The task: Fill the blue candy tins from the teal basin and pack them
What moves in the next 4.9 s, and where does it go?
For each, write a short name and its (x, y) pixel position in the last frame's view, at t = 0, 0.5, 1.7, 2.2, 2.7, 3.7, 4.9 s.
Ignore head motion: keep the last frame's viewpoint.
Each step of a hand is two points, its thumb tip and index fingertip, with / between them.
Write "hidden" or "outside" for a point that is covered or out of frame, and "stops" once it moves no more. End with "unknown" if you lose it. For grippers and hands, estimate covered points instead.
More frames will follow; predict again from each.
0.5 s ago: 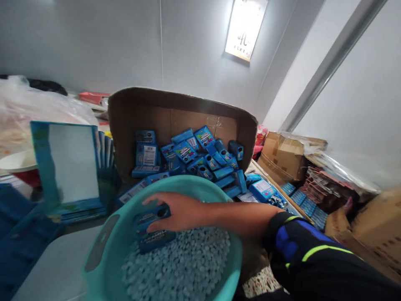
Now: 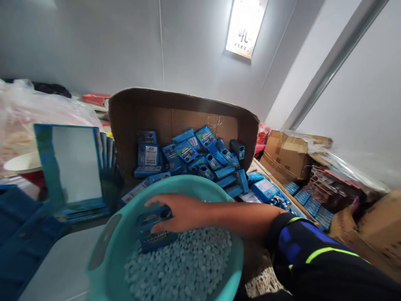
blue candy tin: (157, 229) (165, 224) (63, 271) (63, 271) (60, 265) (142, 231) (174, 235)
right hand: (146, 239)/(142, 209) (156, 230)/(154, 205) (173, 259)/(152, 257) (177, 281)/(146, 293) (172, 287)/(135, 256) unknown

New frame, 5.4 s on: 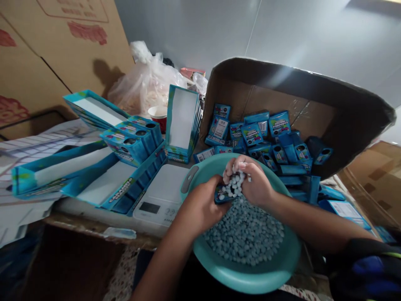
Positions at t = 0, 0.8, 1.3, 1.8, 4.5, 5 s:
blue candy tin: (224, 194) (216, 186) (215, 188) (214, 186) (162, 180) (160, 178)
left hand: (229, 202)/(229, 186) (222, 191)/(209, 179) (224, 194)/(214, 171) (224, 193)/(215, 172) unknown
right hand: (236, 165)/(238, 172) (224, 193)/(215, 180) (226, 181)/(222, 185) (224, 183)/(219, 178) (227, 220)/(220, 224) (228, 218)/(219, 222)

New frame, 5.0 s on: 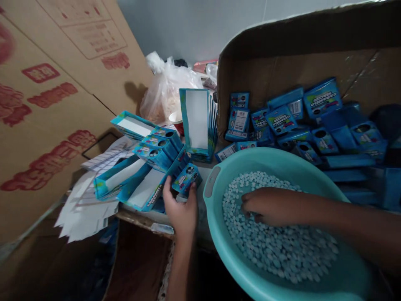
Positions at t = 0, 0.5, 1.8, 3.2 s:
blue candy tin: (186, 179) (202, 176) (189, 181) (191, 183)
left hand: (194, 185)/(169, 177) (201, 195)/(223, 181) (199, 188)/(181, 177) (167, 210)/(162, 216)
right hand: (258, 219)/(248, 223) (254, 219)/(249, 224) (255, 226)/(246, 217) (253, 226)/(249, 218)

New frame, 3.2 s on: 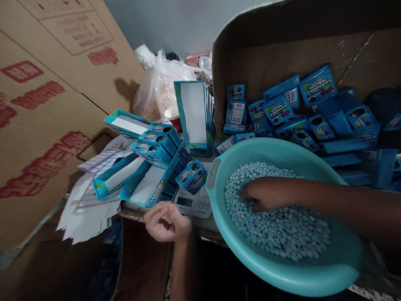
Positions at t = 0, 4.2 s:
left hand: (170, 204)/(166, 210) (191, 217)/(189, 243)
right hand: (255, 214)/(250, 207) (245, 203)/(235, 197)

